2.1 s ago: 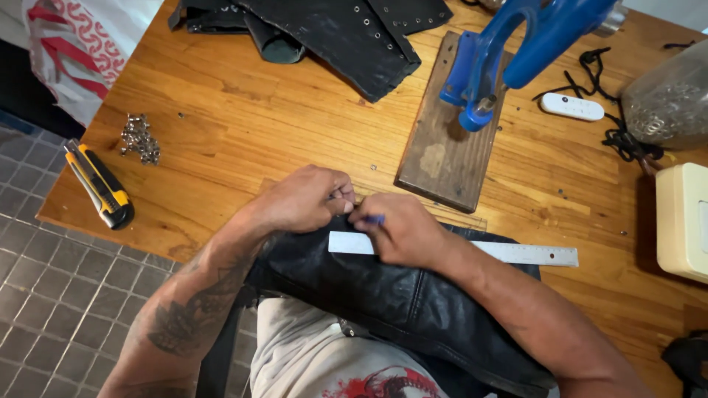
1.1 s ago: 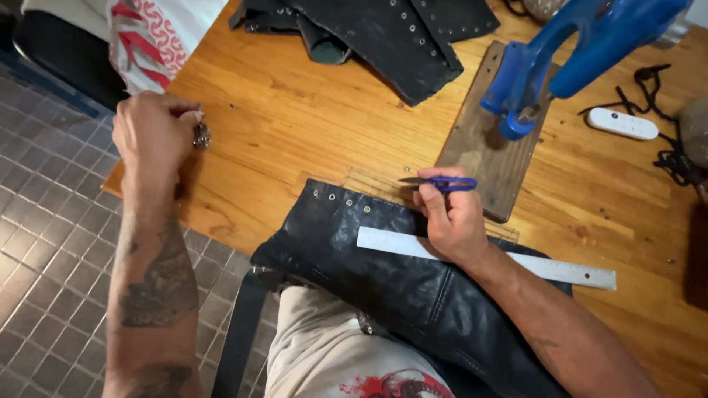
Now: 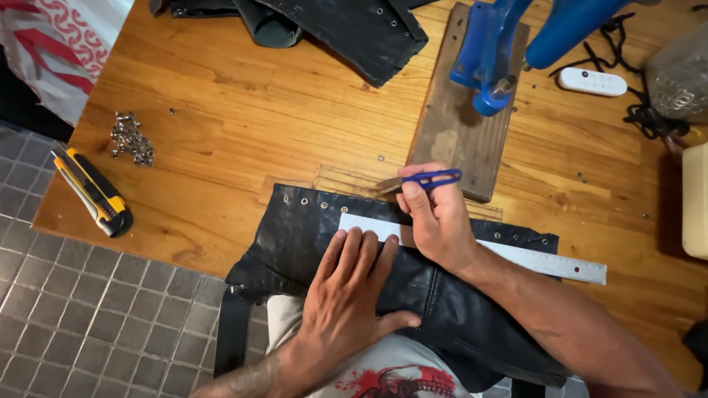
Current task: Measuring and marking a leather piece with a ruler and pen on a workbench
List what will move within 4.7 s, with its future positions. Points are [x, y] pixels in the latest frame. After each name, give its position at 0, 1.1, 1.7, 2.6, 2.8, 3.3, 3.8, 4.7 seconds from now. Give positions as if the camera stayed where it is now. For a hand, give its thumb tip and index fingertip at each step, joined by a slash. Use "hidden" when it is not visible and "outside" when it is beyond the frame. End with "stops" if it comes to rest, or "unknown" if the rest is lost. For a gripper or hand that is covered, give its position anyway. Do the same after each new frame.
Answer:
silver metal ruler: [473, 250] [465, 249] [465, 250] [463, 240] stops
blue thread snips: [423, 180] [414, 199] [423, 199] [574, 208] [569, 206] [562, 204] [524, 212] [408, 208]
left hand: [425, 324]/[391, 239] [421, 319]/[388, 239] [419, 317]/[388, 240] [414, 305]/[404, 244] [414, 305]/[405, 244] [414, 307]/[405, 243] [413, 307]/[404, 238] [411, 307]/[395, 236]
right hand: [409, 184]/[401, 177] [402, 207]/[397, 202] [409, 201]/[403, 201] [556, 202]/[551, 201] [554, 199]/[548, 201] [547, 198]/[542, 199] [504, 212]/[503, 204] [389, 211]/[386, 211]

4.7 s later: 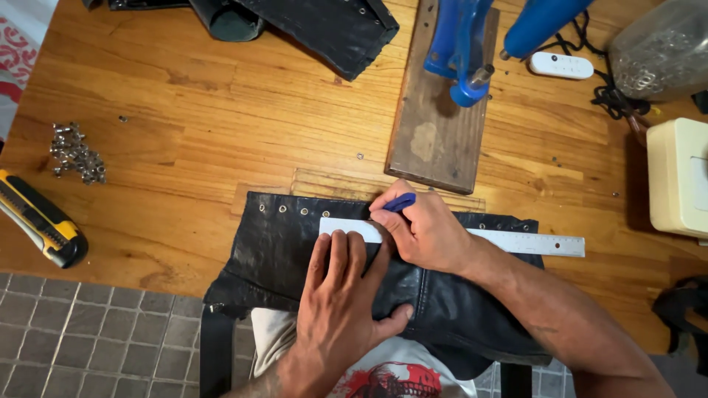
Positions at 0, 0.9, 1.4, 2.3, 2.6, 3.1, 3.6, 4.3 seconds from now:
blue thread snips: [395, 206] [374, 225] [388, 199] [440, 176] [443, 197] [433, 208] [434, 207] [428, 208]
right hand: [376, 211]/[373, 210] [363, 216]/[364, 222] [366, 211]/[365, 214] [414, 183]/[407, 191] [424, 196]/[418, 205] [416, 209]/[409, 208] [417, 209]/[409, 209] [410, 211]/[403, 211]

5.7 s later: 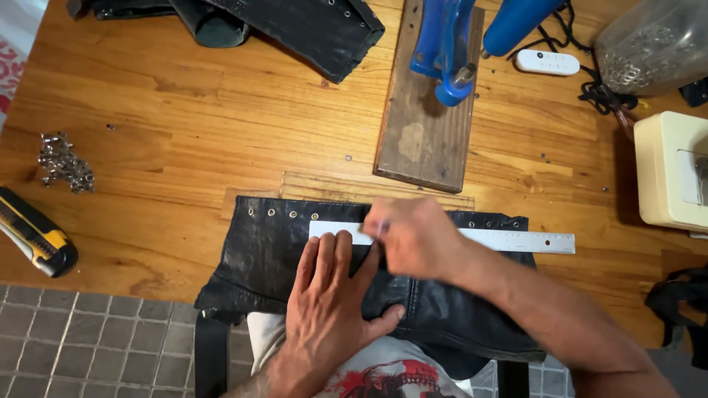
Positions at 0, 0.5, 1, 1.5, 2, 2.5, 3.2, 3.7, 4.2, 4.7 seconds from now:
blue thread snips: [379, 228] [387, 199] [384, 227] [452, 205] [438, 205] [441, 206] [432, 210] [430, 212] [410, 226] [405, 234]
right hand: [377, 227]/[370, 228] [377, 218]/[375, 229] [370, 227]/[371, 228] [431, 208]/[424, 216] [419, 207]/[412, 214] [423, 208]/[415, 210] [415, 213]/[408, 214] [410, 216]/[407, 214] [404, 234]/[396, 232] [406, 226]/[402, 231]

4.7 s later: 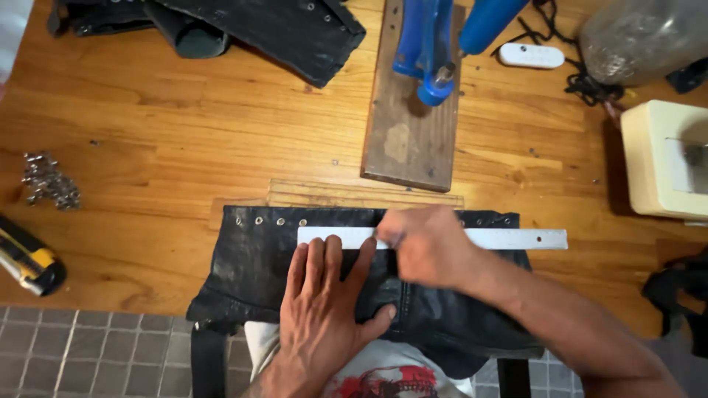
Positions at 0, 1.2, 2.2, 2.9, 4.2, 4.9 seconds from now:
silver metal ruler: [433, 239] [432, 237] [432, 236] [426, 235] [414, 236] [414, 238]
blue thread snips: [391, 237] [491, 207] [510, 256] [538, 233] [486, 234] [454, 227]
left hand: [389, 310]/[367, 241] [390, 307]/[371, 241] [431, 305]/[427, 254] [480, 322]/[448, 242] [463, 327]/[443, 243] [464, 325]/[440, 244]
right hand: [391, 229]/[387, 234] [474, 213]/[478, 202] [483, 248]/[482, 241] [525, 257]/[517, 214] [481, 243]/[472, 218] [455, 237]/[455, 222]

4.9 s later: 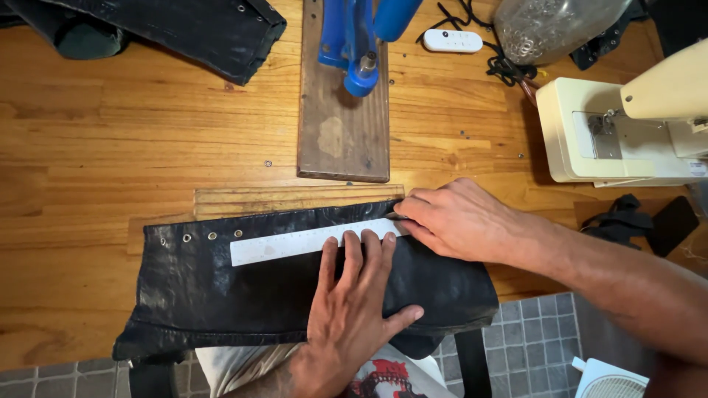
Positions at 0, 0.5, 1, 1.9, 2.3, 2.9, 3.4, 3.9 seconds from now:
blue thread snips: [400, 217] hidden hidden hidden [437, 193] [429, 215] [430, 217] [423, 222]
right hand: [402, 226]/[401, 211] [396, 216]/[410, 215] [401, 234]/[394, 229] [406, 228]/[401, 226] [423, 207]/[417, 202] [409, 222]/[406, 209] [410, 224]/[408, 210] [405, 229]/[403, 218]

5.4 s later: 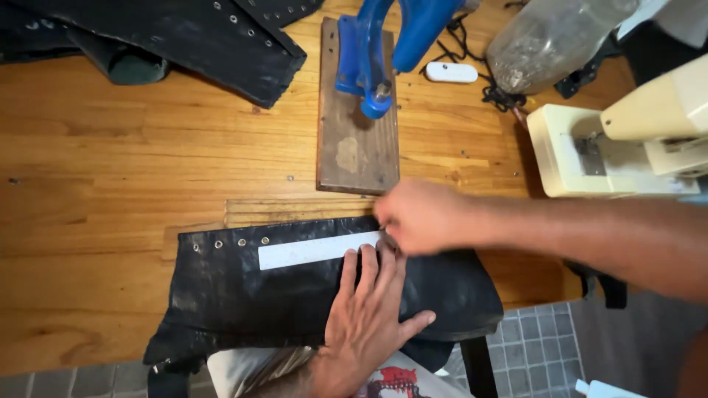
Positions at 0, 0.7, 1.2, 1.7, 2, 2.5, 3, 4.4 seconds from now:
silver metal ruler: [374, 242] [369, 246] [384, 240] [390, 257] [370, 263] [211, 127] [249, 119] [253, 123]
blue thread snips: hidden hidden [455, 143] [473, 158] stops
black leather panel with eyelets and center seam: [334, 283] [334, 283] [334, 283] [334, 283] [334, 283] [334, 283] [334, 283] [353, 282]
left hand: [434, 318]/[400, 248] [434, 320]/[397, 249] [437, 319]/[402, 249] [393, 281]/[385, 251] [341, 269]/[354, 248] [174, 102]/[164, 101] [197, 80]/[195, 78] [189, 224]/[190, 228]
right hand: [399, 232]/[392, 237] [397, 239]/[392, 239] [440, 151]/[446, 144] [445, 187]/[443, 174] [461, 226]/[467, 195] [476, 208]/[477, 191] [471, 208]/[465, 197] [415, 246]/[427, 228]

